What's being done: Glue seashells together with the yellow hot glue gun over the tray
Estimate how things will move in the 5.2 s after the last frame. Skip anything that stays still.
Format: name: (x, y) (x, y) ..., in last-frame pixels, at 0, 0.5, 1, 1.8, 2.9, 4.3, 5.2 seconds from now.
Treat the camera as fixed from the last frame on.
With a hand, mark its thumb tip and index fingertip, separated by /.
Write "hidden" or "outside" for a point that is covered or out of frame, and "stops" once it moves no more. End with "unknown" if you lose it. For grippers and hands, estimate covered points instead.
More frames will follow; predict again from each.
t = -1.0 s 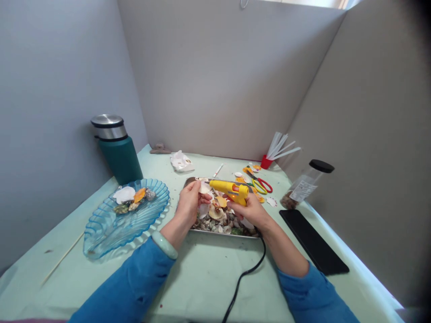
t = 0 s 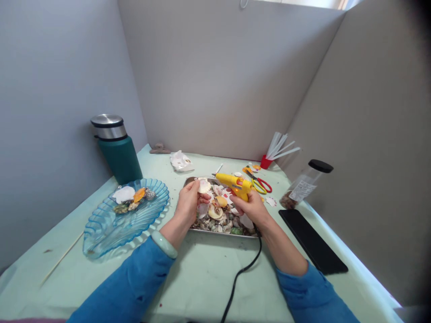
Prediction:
yellow hot glue gun: (236, 185) (233, 187) (231, 189) (232, 188) (220, 187) stops
white seashell piece: (204, 187) (207, 188) (208, 189) (207, 188) (210, 188) (218, 195) (219, 198)
left hand: (202, 181)/(204, 185) (205, 183)/(206, 186) (209, 184)/(209, 187) (207, 188)/(208, 186) (211, 190)/(212, 190) (220, 194)/(222, 196) (222, 191)/(223, 196)
right hand: (230, 197)/(228, 193) (228, 200)/(226, 196) (227, 202)/(227, 202) (228, 201)/(226, 198) (225, 198)/(222, 189) (229, 190)/(231, 196) (227, 195)/(232, 200)

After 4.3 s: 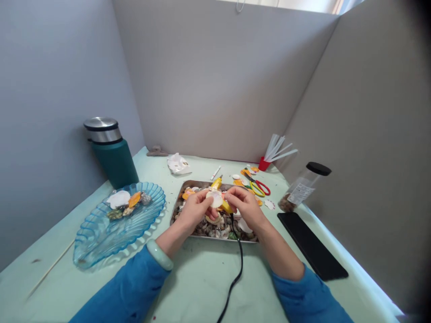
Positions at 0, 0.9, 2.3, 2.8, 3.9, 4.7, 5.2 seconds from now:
white seashell piece: (215, 199) (216, 203) (212, 203) (213, 203) (227, 191) (226, 191) (222, 200)
left hand: (217, 199)/(219, 201) (219, 196)/(220, 201) (213, 189)/(215, 201) (213, 189)/(218, 200) (211, 194)/(213, 188) (209, 194)/(208, 187) (222, 209)/(227, 197)
right hand: (226, 195)/(228, 200) (224, 200)/(229, 205) (221, 203)/(224, 209) (223, 202)/(227, 207) (238, 188)/(239, 194) (236, 189)/(238, 195) (231, 194)/(233, 198)

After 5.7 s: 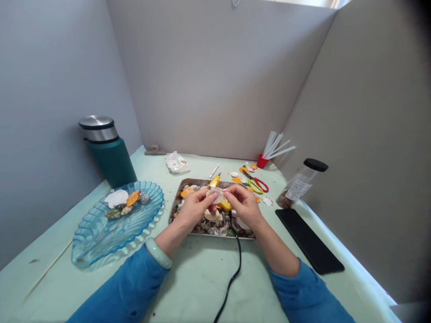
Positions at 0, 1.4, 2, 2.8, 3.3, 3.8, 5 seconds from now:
left hand: (217, 195)/(217, 206) (218, 195)/(215, 206) (218, 196)/(217, 206) (218, 196)/(221, 199) (219, 195)/(220, 202) (218, 194)/(217, 205) (212, 190)/(210, 196)

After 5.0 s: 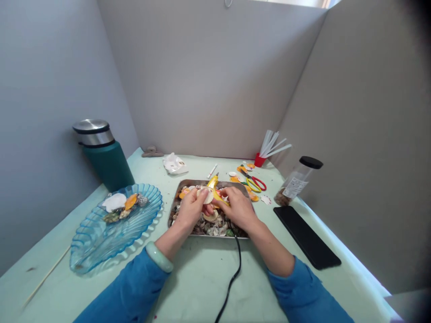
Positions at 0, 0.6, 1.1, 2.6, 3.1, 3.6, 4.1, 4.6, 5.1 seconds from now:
yellow hot glue gun: (213, 188) (218, 183) (240, 175) (227, 187) stops
white seashell piece: (207, 196) (205, 193) (204, 192) (200, 189) (201, 190) (202, 190) (201, 190) (200, 191) (195, 188)
left hand: (209, 191)/(208, 197) (208, 188)/(208, 194) (206, 187)/(206, 195) (202, 185)/(203, 190) (205, 185)/(205, 193) (204, 186)/(204, 193) (202, 185)/(204, 192) (202, 185)/(203, 192) (199, 183)/(199, 190)
right hand: (218, 198)/(222, 197) (226, 192)/(225, 182) (235, 185)/(231, 184) (222, 200)/(222, 200) (221, 200)/(221, 199) (221, 201)/(220, 199) (221, 200)/(220, 198) (220, 202)/(219, 200) (221, 201)/(219, 197)

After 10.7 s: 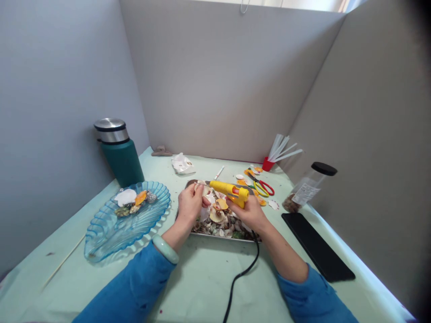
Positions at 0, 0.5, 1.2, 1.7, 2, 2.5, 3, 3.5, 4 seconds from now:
yellow hot glue gun: (232, 190) (231, 190) (232, 190) (225, 191) (220, 189) stops
white seashell piece: (203, 188) (203, 188) (203, 188) (205, 188) (204, 187) (212, 193) (219, 200) (220, 201) (220, 203)
left hand: (203, 185)/(204, 194) (204, 186)/(205, 194) (204, 186)/(204, 194) (206, 184)/(206, 191) (205, 182)/(205, 189) (216, 189)/(215, 195) (223, 194)/(224, 204) (226, 197)/(223, 209) (225, 200)/(221, 211)
right hand: (228, 201)/(227, 202) (228, 201)/(228, 204) (228, 201)/(226, 200) (228, 197)/(227, 189) (230, 200)/(225, 188) (229, 197)/(229, 194) (229, 196)/(227, 200) (229, 197)/(229, 205) (230, 200)/(233, 209)

